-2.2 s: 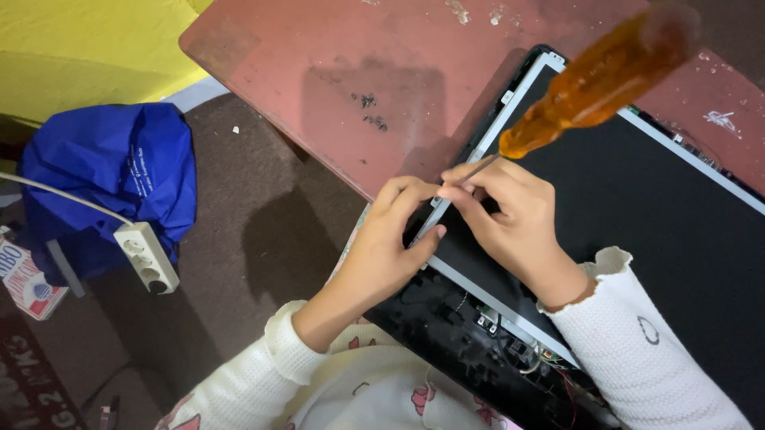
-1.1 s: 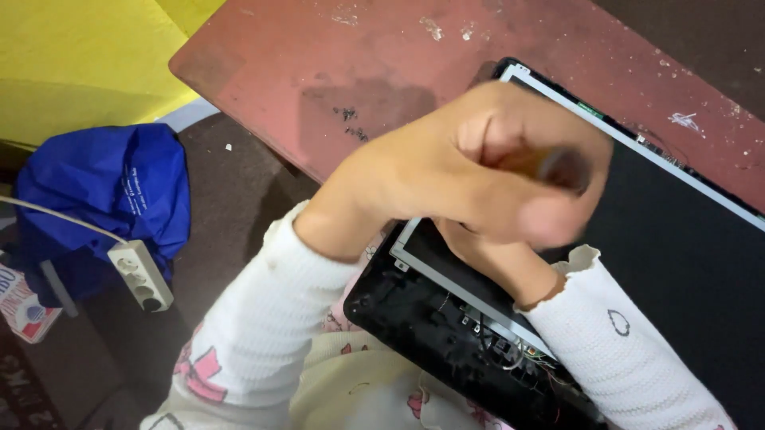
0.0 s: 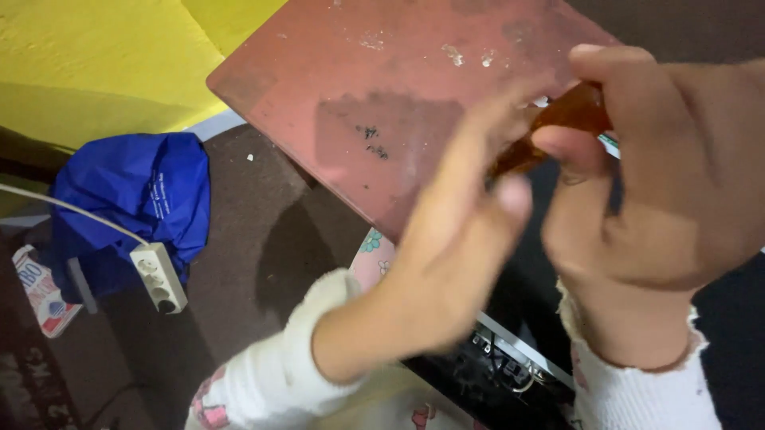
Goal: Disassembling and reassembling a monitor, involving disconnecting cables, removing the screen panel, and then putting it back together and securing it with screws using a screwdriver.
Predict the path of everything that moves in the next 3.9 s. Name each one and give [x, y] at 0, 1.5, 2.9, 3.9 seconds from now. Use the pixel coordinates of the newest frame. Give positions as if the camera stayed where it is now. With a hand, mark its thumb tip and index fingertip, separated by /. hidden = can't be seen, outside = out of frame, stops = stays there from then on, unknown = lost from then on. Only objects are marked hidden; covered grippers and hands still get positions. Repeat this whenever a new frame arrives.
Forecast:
orange-handled screwdriver: [552, 125] [604, 177] hidden [523, 314]
opened monitor with screen panel: [532, 287] [532, 287] [664, 352] outside
left hand: [511, 179]/[535, 77] [491, 175]/[504, 209] [473, 346]/[430, 280] outside/[501, 410]
right hand: [561, 133]/[573, 61] [566, 135]/[659, 128] unknown

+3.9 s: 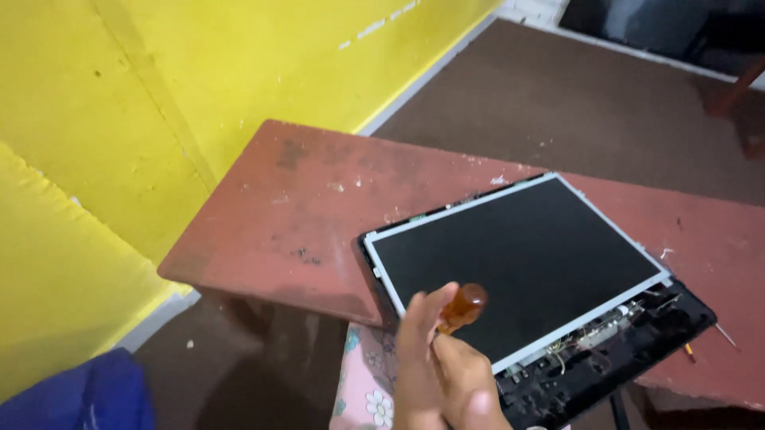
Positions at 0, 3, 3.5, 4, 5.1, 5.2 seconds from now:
orange-handled screwdriver: [458, 311] [470, 376] [533, 358] [631, 329] [375, 200] [379, 197]
opened monitor with screen panel: [526, 281] [506, 260] [513, 288] [517, 283] [511, 266] [511, 266]
left hand: [460, 382]/[426, 304] [386, 261]/[370, 235] [392, 238]/[379, 222] [384, 262]/[360, 245] [373, 325]/[368, 303] [373, 325]/[368, 303]
right hand: [426, 361]/[435, 371] [446, 382]/[434, 369] unknown

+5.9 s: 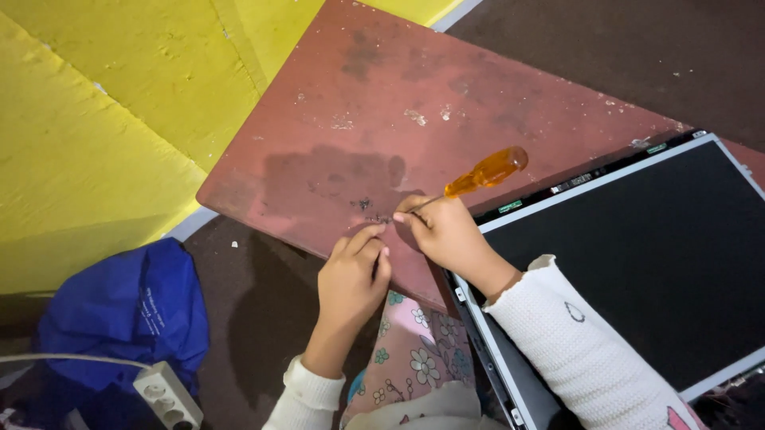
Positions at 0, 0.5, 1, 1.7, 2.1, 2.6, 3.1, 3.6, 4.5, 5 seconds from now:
orange-handled screwdriver: [472, 179] [478, 171] [598, 182] [644, 200] [654, 211] [573, 177] [523, 176] [507, 181] [559, 225] [551, 205]
small dark screw: hidden hidden [430, 256] [450, 268] [445, 271] [460, 293] [474, 306] [472, 305] hidden hidden
left hand: [386, 254]/[385, 254] [385, 251]/[382, 248] [437, 263]/[426, 252] [444, 270]/[452, 268] [434, 267]/[455, 274] [454, 289]/[469, 283] [440, 294]/[451, 273] [442, 296]/[454, 277] [460, 297]/[458, 295] [469, 304]/[462, 289]
right hand: [397, 214]/[394, 217] [406, 209]/[405, 212] [460, 233]/[448, 244] [482, 247]/[470, 261] [484, 252]/[472, 263] [471, 264]/[468, 277] [468, 266]/[471, 280] [465, 268]/[468, 282] [459, 291]/[486, 292] [472, 285]/[485, 288]

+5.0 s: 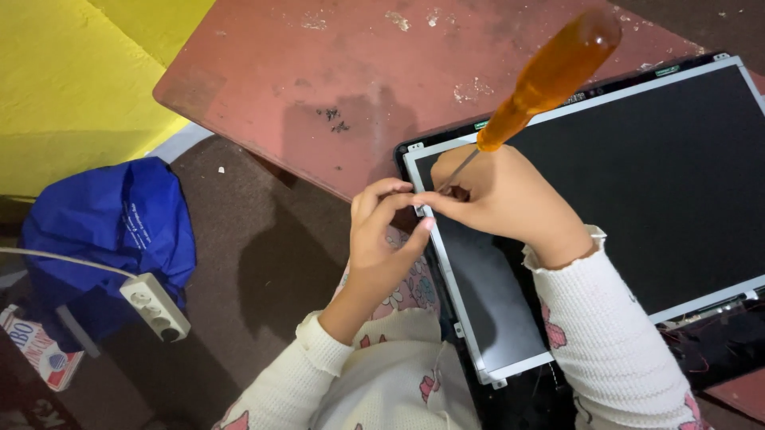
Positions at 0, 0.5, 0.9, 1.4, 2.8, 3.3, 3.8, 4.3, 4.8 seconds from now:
orange-handled screwdriver: [520, 105] [456, 111] [477, 128] [494, 132] [529, 168] [467, 183] [503, 170] [514, 139] [612, 60]
left hand: [427, 219]/[421, 203] [414, 209]/[418, 188] [419, 206]/[427, 198] [429, 205]/[434, 203] [425, 199]/[436, 212] [414, 202]/[434, 213] [330, 149]/[333, 149] [324, 129]/[325, 129] [392, 138]/[412, 133]
right hand: [426, 193]/[440, 198] [424, 195]/[426, 201] [424, 196]/[411, 201] [432, 182]/[431, 203] [505, 165]/[587, 110] [492, 192]/[496, 134] [512, 144]/[500, 148] [411, 177]/[425, 201] [489, 87]/[484, 99]

